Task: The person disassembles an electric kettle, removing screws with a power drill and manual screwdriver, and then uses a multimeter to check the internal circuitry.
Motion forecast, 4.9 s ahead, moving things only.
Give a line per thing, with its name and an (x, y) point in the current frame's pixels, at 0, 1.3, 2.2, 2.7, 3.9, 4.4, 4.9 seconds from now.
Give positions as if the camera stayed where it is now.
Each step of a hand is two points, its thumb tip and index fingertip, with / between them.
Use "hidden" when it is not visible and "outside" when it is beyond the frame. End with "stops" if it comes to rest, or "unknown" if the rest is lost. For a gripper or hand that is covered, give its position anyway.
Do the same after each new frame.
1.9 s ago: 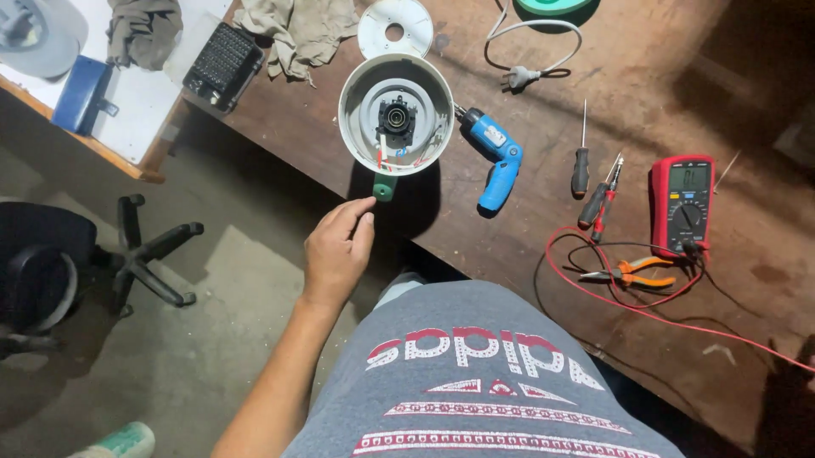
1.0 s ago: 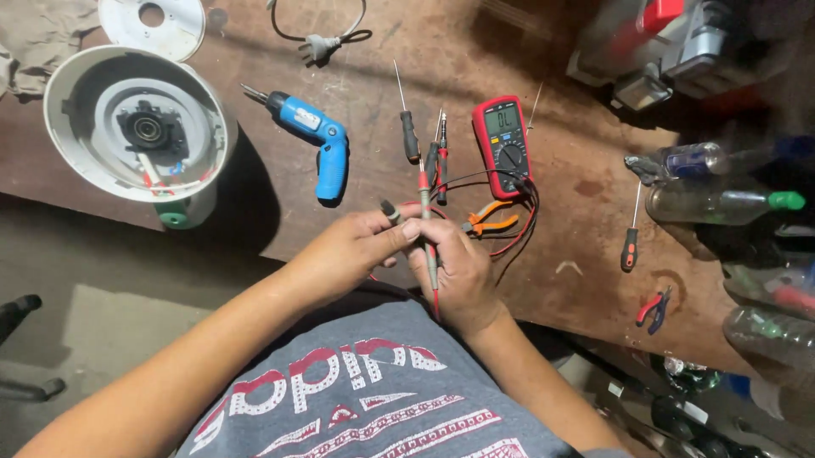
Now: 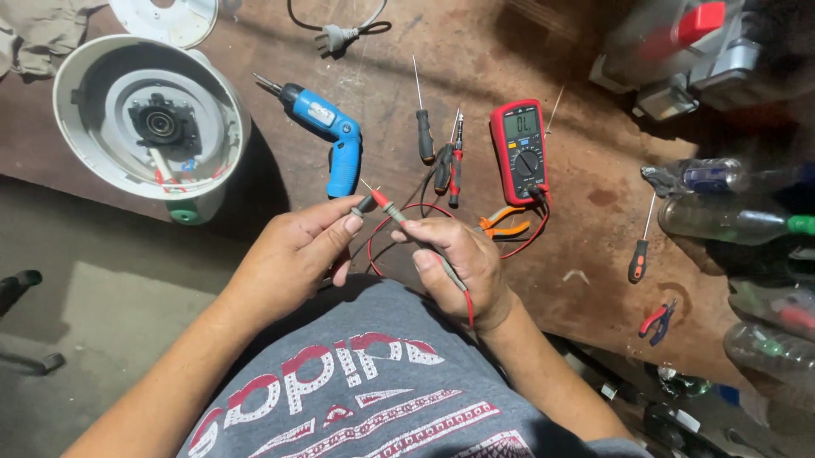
red multimeter probe: (418, 238) (268, 202) (236, 183) (211, 160) (215, 156) (219, 155) (214, 192)
black multimeter probe: (354, 219) (67, 263) (116, 229) (110, 236) (115, 222) (101, 223) (155, 224)
left hand: (358, 221)/(378, 200) (81, 252)/(106, 195) (167, 207)/(146, 178) (162, 207)/(146, 182) (146, 194)/(145, 178) (143, 192)/(138, 178) (199, 199)/(181, 162)
right hand: (418, 253)/(403, 227) (282, 221)/(272, 186) (241, 186)/(246, 179) (217, 165)/(229, 162) (221, 159)/(230, 160) (225, 157)/(231, 159) (229, 186)/(228, 190)

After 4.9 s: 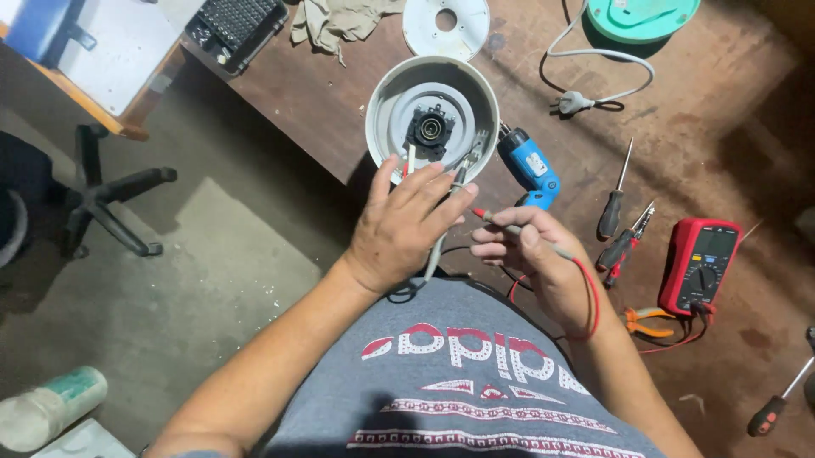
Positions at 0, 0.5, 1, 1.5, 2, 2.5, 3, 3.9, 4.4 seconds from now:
white kettle with green handle: (432, 125) (415, 126) (467, 137) (424, 111) (428, 105) (449, 110) (443, 106) (436, 104) (439, 97)
red multimeter probe: (525, 235) (714, 301) (726, 362) (731, 377) stops
black multimeter probe: (442, 232) (708, 293) (722, 364) (723, 372) stops
left hand: (467, 220)/(475, 188) (407, 192)/(400, 165) (432, 189)/(435, 179) (405, 144)/(395, 142) (441, 156)/(427, 142) (450, 160)/(441, 163) (447, 153)/(437, 154) (397, 118)/(401, 87) (419, 108)/(396, 81)
right hand: (525, 229)/(494, 222) (675, 291)/(670, 273) (705, 385)/(726, 362) (513, 196)/(522, 157) (473, 138)/(477, 112) (484, 141)/(482, 132) (488, 136)/(487, 131) (479, 127)/(471, 122) (465, 142)/(472, 119)

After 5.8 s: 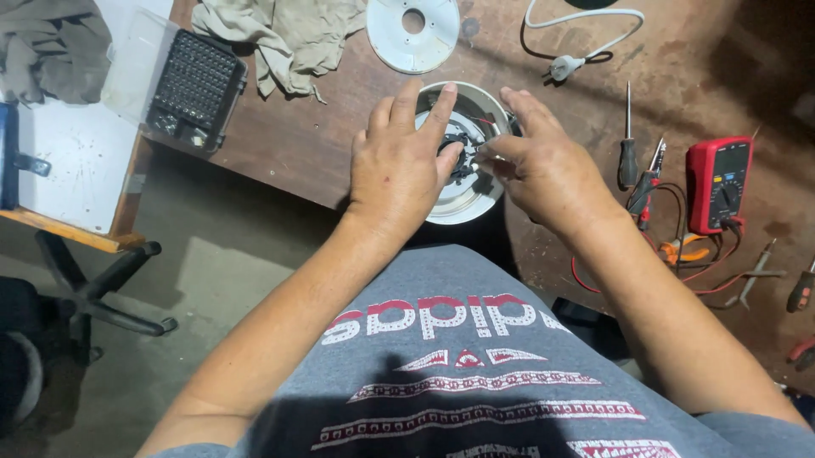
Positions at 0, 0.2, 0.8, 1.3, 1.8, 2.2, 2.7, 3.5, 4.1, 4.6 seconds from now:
white kettle with green handle: (456, 153) (453, 148) (440, 152) (445, 147) (446, 156) (445, 158) (457, 173) (485, 179) (485, 174) (485, 182)
orange-handled needle-nose pliers: (678, 251) (678, 251) (678, 251) (678, 251) (687, 245) (747, 203) (571, 260) (549, 217) (538, 231) (523, 247)
left hand: (460, 150)/(450, 90) (460, 149)/(455, 90) (441, 148)/(399, 86) (441, 142)/(420, 83) (437, 151)/(419, 95) (439, 155)/(416, 97) (451, 165)/(421, 107) (493, 187)/(497, 125) (490, 192)/(502, 118) (489, 201)/(507, 130)
right hand: (487, 166)/(491, 165) (486, 170)/(481, 156) (576, 213)/(576, 188) (673, 270)/(672, 261) (660, 257)/(684, 229) (786, 204)/(778, 198) (581, 277)/(580, 226) (551, 238)/(566, 239) (527, 250)/(555, 260) (515, 266)/(531, 271)

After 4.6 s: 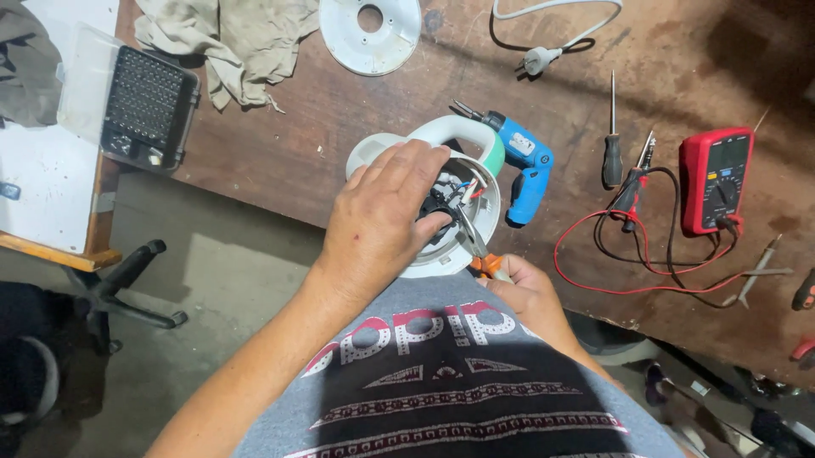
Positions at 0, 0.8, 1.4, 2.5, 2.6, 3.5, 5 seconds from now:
white kettle with green handle: (429, 202) (425, 205) (424, 202) (386, 200) (369, 203) (378, 185) (371, 173)
orange-handled needle-nose pliers: (485, 261) (486, 268) (512, 257) (464, 196) stops
blue cordless electric screwdriver: (526, 148) (526, 148) (526, 148) (526, 148) (526, 148) (523, 144) (568, 203)
left hand: (439, 220)/(446, 147) (433, 226)/(443, 158) (422, 218)/(420, 144) (385, 201)/(369, 115) (377, 207)/(372, 124) (405, 145)/(382, 98) (420, 140)/(389, 85)
right hand: (476, 281)/(493, 286) (477, 291)/(488, 294) (505, 278)/(523, 283) (481, 168)/(482, 153) (472, 182)/(475, 161) (522, 182)/(544, 169) (602, 240)/(591, 214)

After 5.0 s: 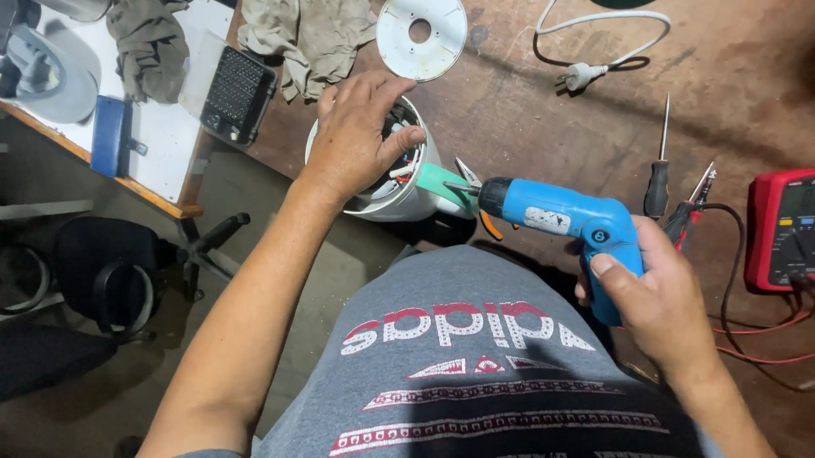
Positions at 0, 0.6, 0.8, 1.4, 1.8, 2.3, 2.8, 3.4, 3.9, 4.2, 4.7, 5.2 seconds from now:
white kettle with green handle: (379, 159) (384, 163) (384, 165) (378, 166) (375, 163) (361, 157) (343, 153) (316, 145) (313, 146) (354, 154) (359, 143) (360, 145)
blue cordless electric screwdriver: (568, 214) (578, 213) (580, 213) (568, 217) (659, 205) (584, 181) (581, 194) (602, 196) (588, 180) stops
left hand: (421, 132)/(411, 84) (428, 134)/(410, 86) (430, 134)/(411, 87) (423, 141)/(406, 96) (364, 130)/(359, 88) (291, 118)/(312, 88) (266, 119)/(297, 88) (238, 118)/(283, 92) (237, 117)/(296, 98) (281, 116)/(332, 101) (281, 98)/(317, 81) (360, 159)/(364, 111)
right hand: (599, 257)/(599, 232) (593, 250)/(591, 225) (584, 246)/(596, 232) (577, 267)/(580, 210) (688, 258)/(648, 221) (593, 201)/(587, 198) (583, 219)/(605, 220) (597, 214)/(637, 220) (509, 180)/(543, 153) (412, 188)/(434, 149) (415, 184)/(442, 143) (424, 192)/(435, 209)

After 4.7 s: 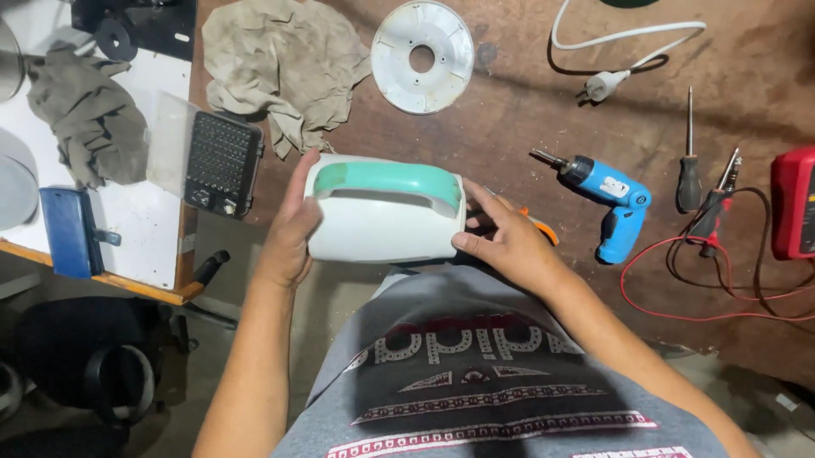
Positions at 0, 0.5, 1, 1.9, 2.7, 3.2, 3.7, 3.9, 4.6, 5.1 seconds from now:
white kettle with green handle: (385, 210) (383, 209) (359, 226) hidden hidden (415, 226) (423, 260) (407, 263) (401, 252) (387, 246)
black and orange screwdriver: hidden hidden outside outside outside outside (706, 313) (613, 336) (567, 348) (556, 315)
left hand: (302, 195)/(319, 149) (401, 238)/(398, 188) (389, 284)/(376, 244) unknown
right hand: (452, 238)/(465, 183) (456, 238)/(468, 249) (505, 246)/(501, 216) (681, 219)/(704, 198) outside outside (722, 310)/(703, 302) (629, 336)/(623, 314) (585, 352)/(581, 325) (559, 320)/(557, 303)

